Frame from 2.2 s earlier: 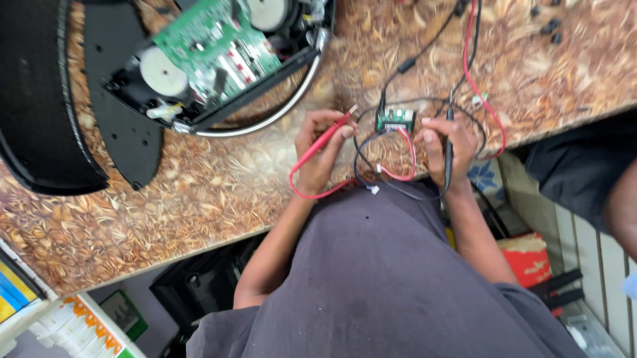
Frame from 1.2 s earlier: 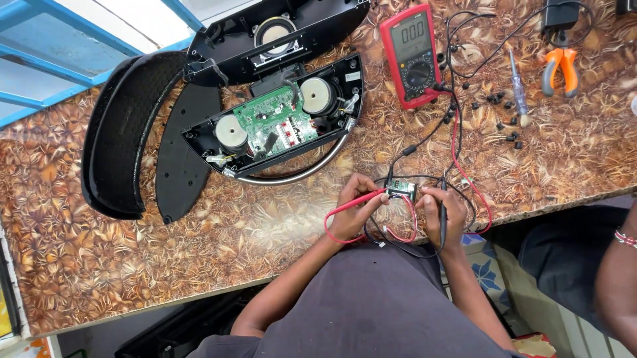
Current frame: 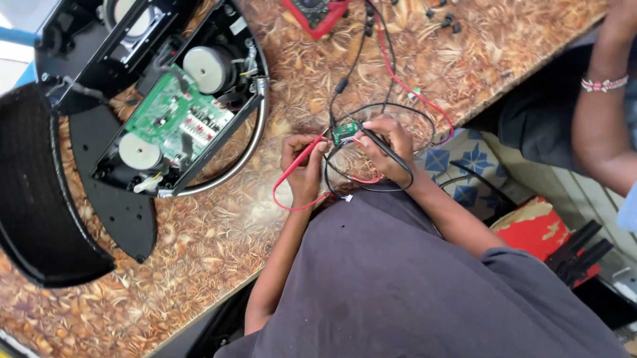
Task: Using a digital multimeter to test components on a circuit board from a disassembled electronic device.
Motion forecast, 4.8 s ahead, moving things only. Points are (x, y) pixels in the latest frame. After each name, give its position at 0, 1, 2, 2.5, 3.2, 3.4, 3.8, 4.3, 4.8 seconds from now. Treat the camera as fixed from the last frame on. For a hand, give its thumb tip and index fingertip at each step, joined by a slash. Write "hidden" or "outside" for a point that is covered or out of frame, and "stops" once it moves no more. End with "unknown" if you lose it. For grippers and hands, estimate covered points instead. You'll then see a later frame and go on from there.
red multimeter probe: (303, 156) (307, 166) (316, 173) (317, 170) (315, 167) (314, 165) (313, 158) (315, 149) (317, 147)
black multimeter probe: (385, 149) (395, 139) (384, 134) (388, 134) (391, 132) (392, 133) (387, 134) (382, 135) (380, 132)
left hand: (322, 142)/(310, 139) (328, 151)/(319, 148) (338, 159)/(335, 157) (339, 156)/(334, 155) (337, 154)/(333, 150) (337, 154)/(331, 152) (333, 148)/(331, 146) (334, 138)/(334, 139) (338, 136)/(337, 138)
right hand: (362, 139)/(365, 125) (368, 142)/(365, 140) (363, 139)/(361, 139) (366, 138)/(363, 139) (373, 136)/(366, 139) (376, 133)/(367, 137) (371, 136)/(361, 137) stops

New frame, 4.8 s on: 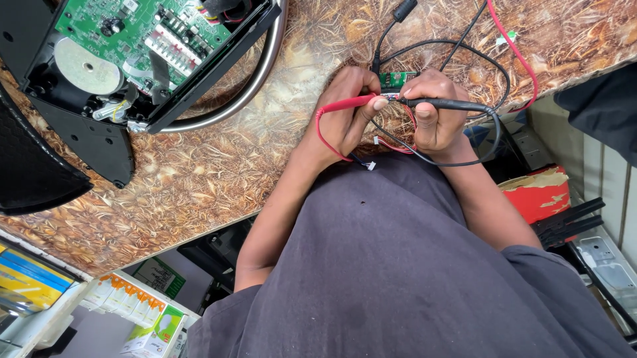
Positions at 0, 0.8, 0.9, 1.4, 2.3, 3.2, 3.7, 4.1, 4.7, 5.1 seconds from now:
black multimeter probe: (447, 103) (446, 102) (446, 102) (445, 102) (437, 101) (433, 103) (438, 92) (437, 91) (424, 102) (425, 103)
left hand: (385, 98)/(380, 94) (387, 99)/(379, 94) (386, 99)/(378, 94) (384, 102)/(375, 101) (381, 103)/(373, 104) (376, 106)/(370, 107) (375, 108)/(368, 107) (375, 108)/(368, 107) (374, 109)/(368, 107) (381, 108)/(371, 108)
right hand: (429, 112)/(406, 95) (427, 111)/(404, 94) (427, 110)/(404, 94) (423, 107)/(409, 92) (414, 106)/(403, 92) (408, 107)/(399, 93) (415, 101)/(404, 88) (411, 99)/(401, 88) (398, 109)/(395, 94) (397, 109)/(396, 94)

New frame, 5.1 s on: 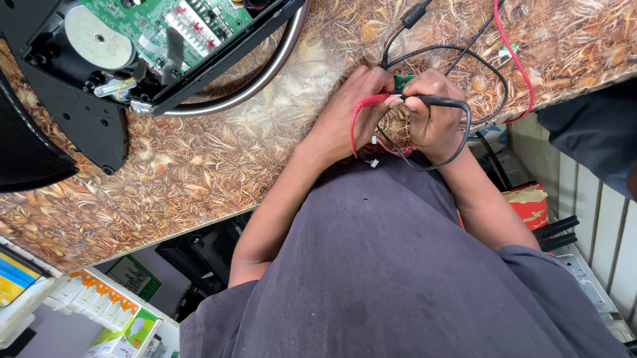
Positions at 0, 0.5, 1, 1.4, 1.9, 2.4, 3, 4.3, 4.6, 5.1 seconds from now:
red multimeter probe: (372, 100) (370, 102) (363, 100) (353, 96) (355, 96) (350, 94) (349, 94) (354, 95) (358, 98) (365, 107)
black multimeter probe: (438, 100) (435, 103) (444, 93) (461, 86) (463, 87) (459, 85) (455, 87) (450, 90) stops
left hand: (398, 100)/(385, 102) (394, 104)/(384, 104) (391, 103)/(381, 104) (387, 96)/(383, 96) (390, 97)/(386, 96) (387, 92)/(381, 97) (385, 94)/(379, 99) (387, 97)/(380, 100) (390, 100)/(382, 103) (393, 107)/(385, 106)
right hand: (412, 104)/(408, 92) (410, 105)/(406, 93) (418, 97)/(410, 90) (440, 91)/(422, 86) (444, 93)/(427, 86) (436, 91)/(421, 85) (428, 91)/(417, 87) (422, 94)/(415, 88) stops

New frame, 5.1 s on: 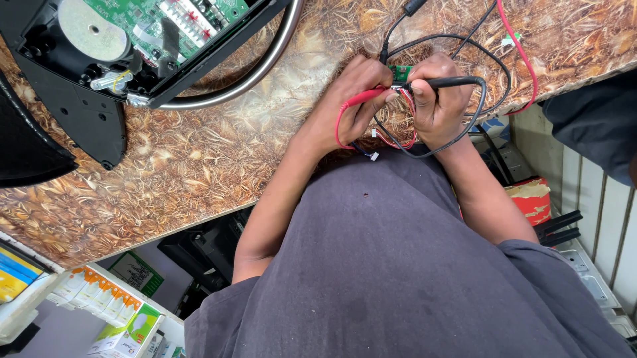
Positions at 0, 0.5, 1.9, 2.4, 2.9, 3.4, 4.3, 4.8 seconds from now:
black multimeter probe: (448, 82) (440, 89) (478, 84) (474, 85) (472, 86) (468, 88) (459, 93) (460, 92)
left hand: (392, 95)/(384, 96) (393, 101)/(392, 95) (399, 100)/(395, 85) stops
right hand: (420, 85)/(413, 79) (414, 93)/(409, 84) (446, 80)/(442, 79) (440, 81)/(439, 79) (443, 82)/(439, 81) (437, 84)/(436, 82) (429, 84)/(431, 87) (429, 83)/(429, 85)

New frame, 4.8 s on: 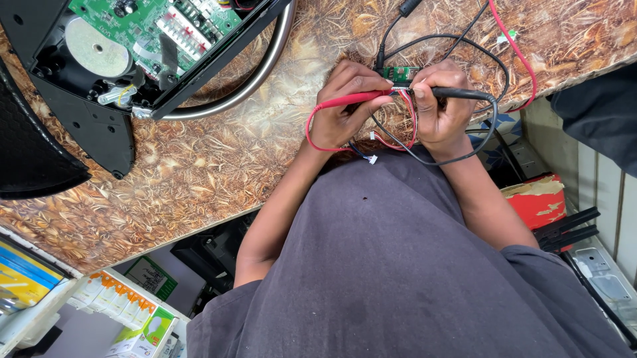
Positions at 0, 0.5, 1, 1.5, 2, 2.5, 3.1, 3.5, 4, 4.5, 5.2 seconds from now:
red multimeter probe: (353, 97) (356, 97) (357, 98) (358, 98) (360, 98) (370, 100) (368, 98) (353, 97) (356, 96) stops
right hand: (421, 85)/(423, 86) (435, 86)/(434, 85) (431, 85)/(430, 85) (423, 87)/(425, 87) stops

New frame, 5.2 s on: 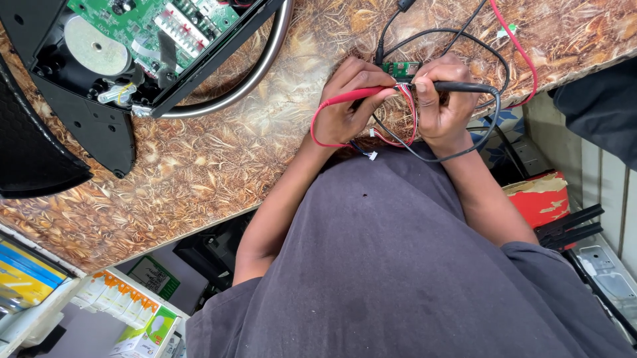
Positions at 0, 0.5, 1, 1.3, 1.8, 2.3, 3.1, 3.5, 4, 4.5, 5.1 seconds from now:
red multimeter probe: (356, 94) (358, 97) (356, 95) (354, 94) (354, 94) (351, 92) (331, 97) (333, 95) stops
black multimeter probe: (457, 87) (457, 87) (457, 87) (458, 87) (459, 86) (458, 86) (456, 99) (448, 93) stops
left hand: (392, 93)/(393, 83) (394, 94)/(395, 86) (393, 92)/(394, 84) (391, 90)/(390, 83) (391, 89)/(390, 85) (390, 89)/(389, 85) (364, 91)/(370, 85) (368, 89)/(372, 86) stops
right hand: (424, 78)/(427, 80) (423, 79)/(425, 81) (423, 79)/(425, 81) (424, 80)/(427, 81) (423, 78)/(427, 81) (423, 79)/(427, 80) (420, 92)/(411, 80) (407, 88)/(404, 82) stops

